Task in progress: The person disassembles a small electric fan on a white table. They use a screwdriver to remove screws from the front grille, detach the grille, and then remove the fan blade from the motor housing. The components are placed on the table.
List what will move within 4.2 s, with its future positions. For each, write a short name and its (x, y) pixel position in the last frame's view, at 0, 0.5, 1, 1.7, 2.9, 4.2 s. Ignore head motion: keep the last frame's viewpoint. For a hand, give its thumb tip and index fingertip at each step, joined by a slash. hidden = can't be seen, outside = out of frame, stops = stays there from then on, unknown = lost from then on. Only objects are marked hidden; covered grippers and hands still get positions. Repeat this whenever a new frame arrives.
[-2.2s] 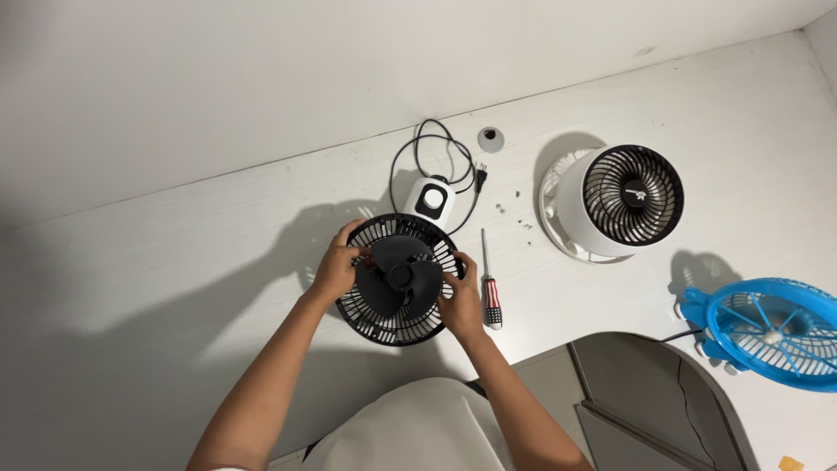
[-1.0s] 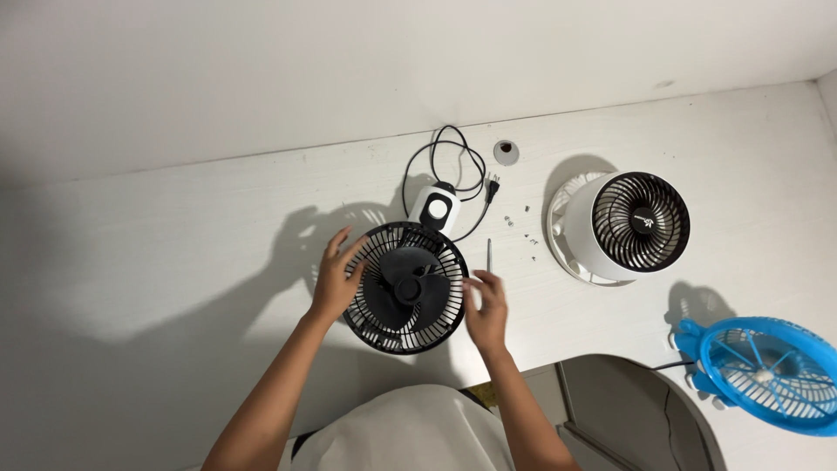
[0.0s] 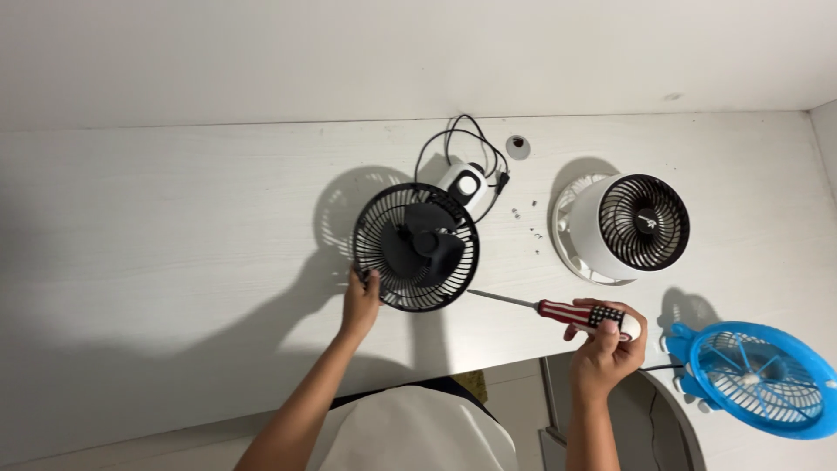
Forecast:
screwdriver with flag-pattern handle: (562, 311) (343, 273) (356, 259) (368, 290) (334, 298) (299, 297)
right hand: (612, 318)/(610, 305) (471, 279)/(485, 271) (444, 274)/(463, 257) (443, 279)/(458, 266) (443, 269)/(460, 263) (460, 286)/(441, 257)

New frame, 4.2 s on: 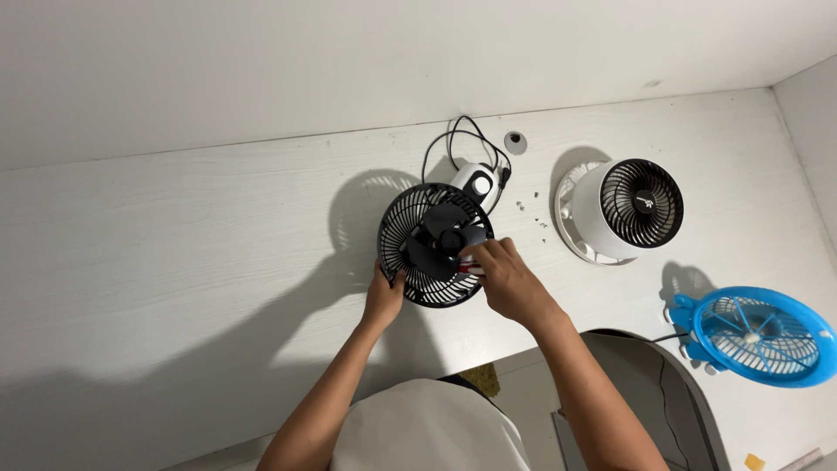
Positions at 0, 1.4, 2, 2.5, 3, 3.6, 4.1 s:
left hand: (401, 270)/(382, 254) (448, 269)/(456, 271) stops
right hand: (487, 280)/(467, 254) (462, 262)/(477, 244) (455, 285)/(454, 248) (469, 285)/(445, 264) (460, 281)/(461, 261) stops

